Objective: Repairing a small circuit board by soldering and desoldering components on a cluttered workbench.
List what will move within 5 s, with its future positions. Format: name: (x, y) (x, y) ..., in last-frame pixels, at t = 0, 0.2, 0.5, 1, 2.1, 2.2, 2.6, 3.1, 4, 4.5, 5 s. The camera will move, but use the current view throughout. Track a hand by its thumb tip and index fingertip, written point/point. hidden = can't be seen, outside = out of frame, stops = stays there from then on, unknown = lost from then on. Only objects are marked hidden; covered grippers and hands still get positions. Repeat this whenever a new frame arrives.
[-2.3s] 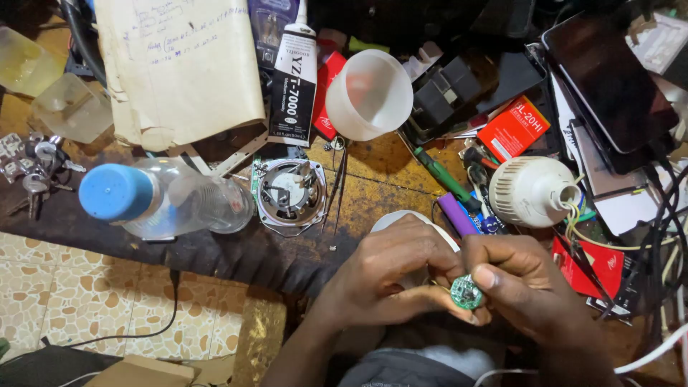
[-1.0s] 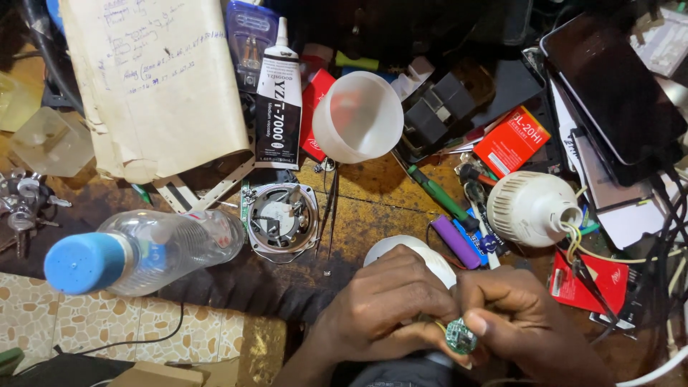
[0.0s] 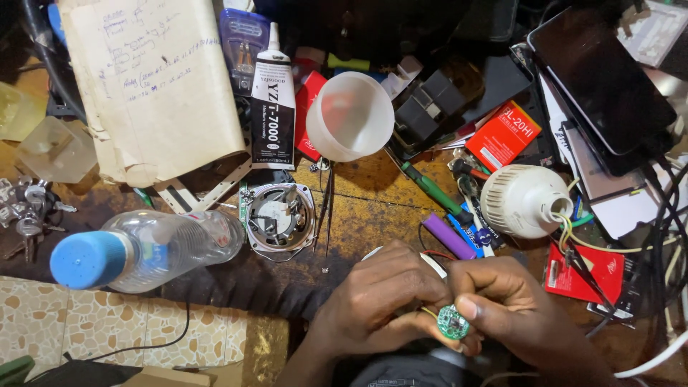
white bulb housing with open neck: (403, 274) (401, 274) hidden hidden hidden hidden hidden hidden (398, 266) (411, 309) (411, 309)
left hand: (444, 329)/(442, 304) (445, 331)/(443, 303) (447, 334)/(440, 306) (446, 329)/(442, 306) (438, 326)/(442, 304) (440, 328)/(441, 303) (438, 330)/(440, 302) (445, 329)/(437, 302) (443, 317)/(445, 305) (450, 322)/(453, 316) (436, 327)/(442, 314)
right hand: (457, 305)/(474, 330) (455, 304)/(474, 331) (461, 296)/(474, 323) (460, 304)/(474, 327) (462, 302)/(476, 325) (460, 301)/(474, 327) (459, 300)/(469, 332) (458, 295)/(469, 332) (458, 319)/(457, 303) (469, 331)/(474, 309) (460, 328)/(466, 309)

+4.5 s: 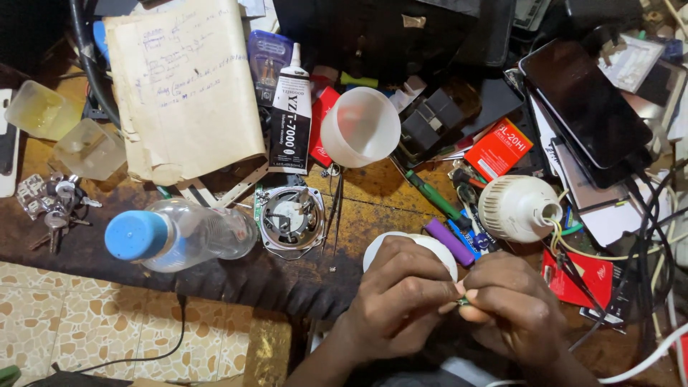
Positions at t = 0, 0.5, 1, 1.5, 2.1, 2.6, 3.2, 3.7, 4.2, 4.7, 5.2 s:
small round green circuit board: (462, 301) (451, 300) (455, 302) (443, 288) (433, 281) (433, 280) (433, 273) (436, 273) (438, 279) stops
left hand: (451, 298)/(454, 293) (439, 299)/(444, 292) (439, 295)/(452, 289) (431, 280)/(433, 282) (427, 263)/(431, 269) (428, 263)/(428, 272) (415, 258)/(426, 271) (425, 267)/(421, 273) stops
right hand: (468, 314)/(473, 295) (460, 310)/(465, 294) (455, 309)/(466, 297) (448, 297)/(458, 279) (443, 295)/(448, 265) (437, 294)/(449, 267) (451, 281)/(451, 257) (450, 276)/(447, 256) (455, 286)/(454, 264) (452, 286)/(456, 267) (445, 283)/(453, 272)

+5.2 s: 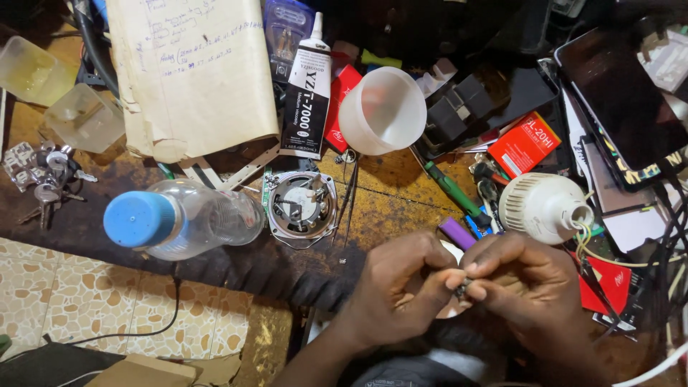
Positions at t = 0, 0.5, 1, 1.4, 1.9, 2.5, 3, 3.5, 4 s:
small round green circuit board: (462, 288) (457, 291) (467, 293) (470, 291) (459, 283) (445, 288) (444, 289) (448, 286) (446, 281)
black smartphone with light edge: (619, 99) (619, 99) (619, 99) (619, 99) (619, 99) (620, 98) outside outside outside
left hand: (458, 275)/(449, 278) (459, 286)/(454, 280) (467, 285)/(464, 285) (474, 287)/(452, 289) (455, 276)/(443, 276) (438, 271)/(434, 277) stops
right hand: (470, 287)/(479, 276) (465, 292)/(473, 281) (473, 294)/(474, 284) (476, 292)/(477, 283) (585, 247)/(582, 220) (608, 141)/(674, 88) outside outside outside

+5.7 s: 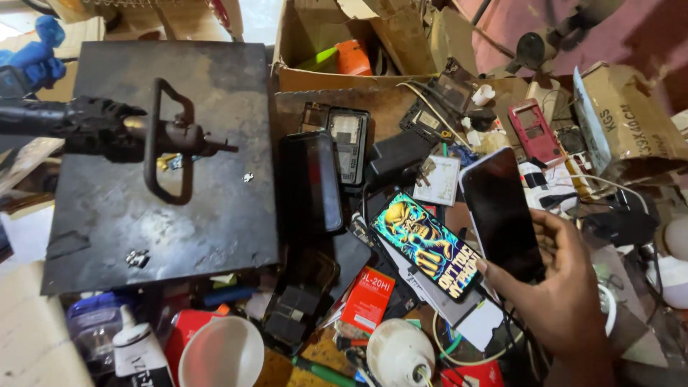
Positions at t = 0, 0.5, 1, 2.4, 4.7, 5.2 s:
black smartphone with light edge: (502, 220) (487, 223) (402, 218) (423, 232) stops
right hand: (485, 267)/(526, 215) (475, 267)/(512, 211) (413, 267)/(434, 202) outside unknown

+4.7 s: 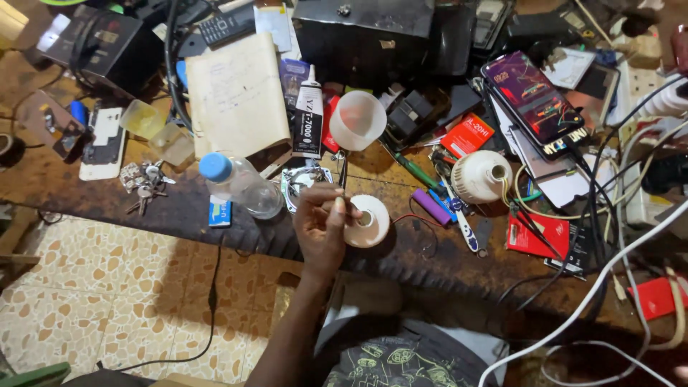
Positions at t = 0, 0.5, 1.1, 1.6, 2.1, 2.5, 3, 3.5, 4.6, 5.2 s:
small round green circuit board: (348, 209) (350, 210) (345, 196) (352, 196) (352, 194) (352, 195) (352, 194) (352, 195) (366, 215) (383, 218)
white bulb housing with open neck: (364, 221) (364, 221) (364, 221) (364, 221) (364, 221) (364, 221) (364, 221) (364, 221) (364, 221) (376, 230)
soldering iron with pale handle: hidden hidden (545, 288) (455, 230) (453, 228) (453, 228) (452, 228) (457, 224) (507, 244) (522, 260)
left hand: (338, 199)/(339, 192) (339, 203)/(342, 195) (334, 189)/(336, 191) (341, 189)/(340, 190) (341, 187)/(340, 189) (341, 188)/(342, 191) (341, 188)/(341, 190) (341, 188)/(341, 188) (372, 214)/(368, 204) (383, 222)/(382, 209)

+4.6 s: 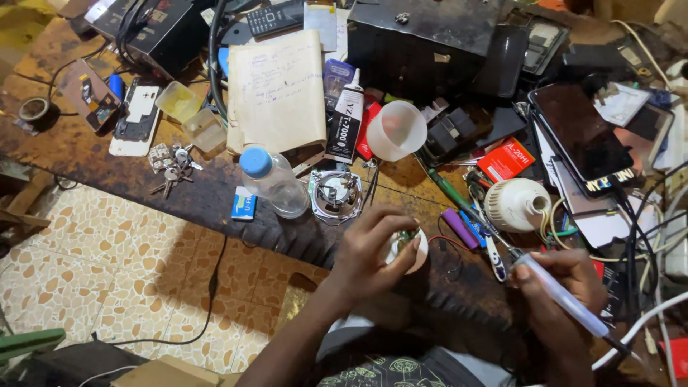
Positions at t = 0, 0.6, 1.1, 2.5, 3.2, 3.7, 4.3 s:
small round green circuit board: (406, 235) (421, 240) (416, 225) stops
soldering iron with pale handle: (548, 285) (562, 304) (574, 310) (418, 373) (406, 355) stops
small grey razor blade: hidden hidden hidden (520, 276) (466, 300) (469, 308) (469, 308)
left hand: (418, 238)/(415, 226) (425, 246)/(426, 233) (431, 253)/(419, 204) (422, 371)/outside (409, 355)/(406, 370) (405, 352)/(399, 372) (404, 347)/(392, 370)
right hand: (521, 266)/(538, 261) (532, 285)/(548, 277) (547, 293)/(562, 285) (516, 294)/(524, 289) (466, 311)/(467, 295) (470, 306)/(473, 303) (475, 305)/(476, 306)

